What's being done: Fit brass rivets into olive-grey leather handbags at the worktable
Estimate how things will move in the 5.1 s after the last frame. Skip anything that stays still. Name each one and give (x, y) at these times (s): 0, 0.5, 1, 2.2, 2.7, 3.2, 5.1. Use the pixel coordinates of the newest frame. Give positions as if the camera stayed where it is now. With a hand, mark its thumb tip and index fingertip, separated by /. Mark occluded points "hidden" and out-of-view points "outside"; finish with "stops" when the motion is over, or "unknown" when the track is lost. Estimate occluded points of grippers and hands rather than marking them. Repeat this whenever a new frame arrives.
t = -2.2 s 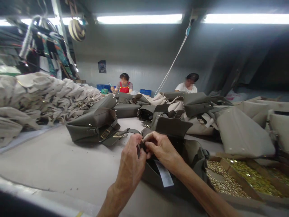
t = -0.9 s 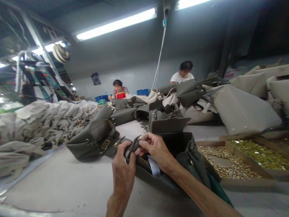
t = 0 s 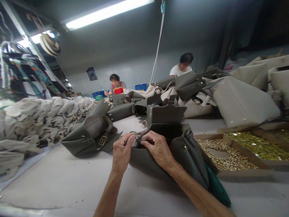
olive-grey leather handbag: (168, 157) (166, 155) (167, 156) (167, 154) (161, 164) (144, 173) hidden
left hand: (134, 135)/(136, 134) (134, 137)/(137, 136) (134, 137)/(136, 136) (136, 138)/(131, 135) (127, 128)/(127, 124) unknown
right hand: (141, 142)/(141, 144) (140, 143)/(139, 144) (139, 142)/(142, 143) (144, 138)/(143, 137) (220, 144)/(209, 145) (164, 135)/(162, 127) (193, 163)/(190, 147)

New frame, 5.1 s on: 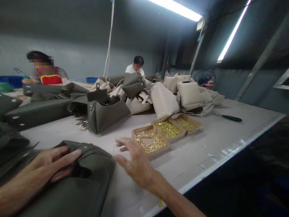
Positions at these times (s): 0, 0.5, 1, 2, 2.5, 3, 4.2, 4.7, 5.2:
olive-grey leather handbag: hidden hidden hidden (50, 200) (48, 203) (56, 199) (50, 205) (53, 197) (58, 203)
right hand: (118, 156)/(118, 141) (149, 136)/(149, 138) (150, 137)/(148, 139) (82, 146)/(82, 148) (80, 146)/(79, 146) (76, 146)/(79, 145) (71, 142)/(81, 144) (69, 147)/(78, 146) (79, 145)/(85, 148)

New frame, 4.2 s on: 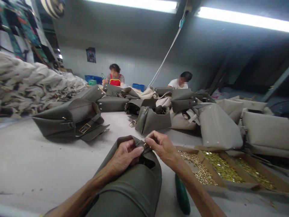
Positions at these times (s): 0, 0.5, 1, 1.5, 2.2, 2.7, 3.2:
olive-grey leather handbag: (129, 183) (131, 177) (131, 184) (128, 195) (122, 205) outside outside
left hand: (146, 147)/(143, 148) (145, 146)/(142, 148) (147, 150)/(147, 146) (147, 151)/(145, 150) (145, 152)/(143, 148) (128, 140)/(131, 141) outside
right hand: (143, 140)/(147, 144) (143, 144)/(147, 145) (145, 144)/(149, 148) (147, 146)/(147, 148) (145, 145)/(147, 150) (150, 142)/(145, 138) (97, 176)/(113, 189)

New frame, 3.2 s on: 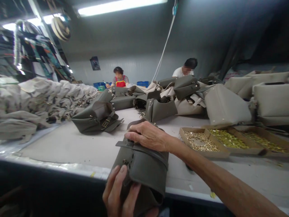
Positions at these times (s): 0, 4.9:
right hand: (124, 134)/(134, 142) (219, 139)/(222, 139)

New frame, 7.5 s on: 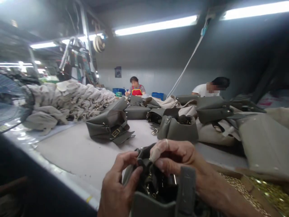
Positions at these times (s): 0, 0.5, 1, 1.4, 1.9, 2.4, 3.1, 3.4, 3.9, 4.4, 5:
olive-grey leather handbag: (160, 190) (154, 188) (158, 188) (164, 188) (171, 205) (169, 194) (176, 192) (175, 193) (173, 191) (176, 192) (177, 198)
small brass rivet cap: hidden (137, 157) (141, 157) (139, 161) (137, 165) (134, 169) hidden hidden hidden hidden hidden
left hand: (139, 166)/(136, 156) (139, 164)/(137, 161) (138, 165)/(140, 165) (126, 174)/(128, 165) (124, 176)/(128, 166) (128, 166)/(129, 154) (136, 157)/(139, 151) (136, 160)/(140, 155) (136, 159)/(140, 154) (139, 160)/(142, 155) (143, 160)/(142, 154)
right hand: (155, 161)/(153, 164) (140, 160)/(141, 160) (141, 158)/(144, 156) (143, 170)/(144, 174) (134, 173)/(134, 178) (131, 172)/(135, 172) (146, 169)/(143, 171) (143, 173)/(139, 176) (143, 169)/(139, 172) (144, 167)/(144, 170) (146, 164)/(151, 166)

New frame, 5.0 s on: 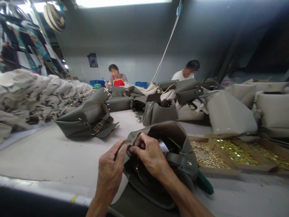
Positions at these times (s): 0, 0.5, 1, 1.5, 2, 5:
olive-grey leather handbag: (160, 169) (160, 168) (139, 167) (141, 172) (121, 190) (143, 165)
left hand: (127, 145)/(127, 140) (131, 148)/(126, 139) (127, 119)/(129, 112) (140, 149)/(133, 147) (134, 147)/(125, 162) (143, 142)/(137, 153)
right hand: (131, 149)/(136, 149) (133, 147)/(138, 147) (159, 113)/(166, 106) (156, 143)/(147, 132) (138, 191)/(130, 165) (204, 150)/(203, 153)

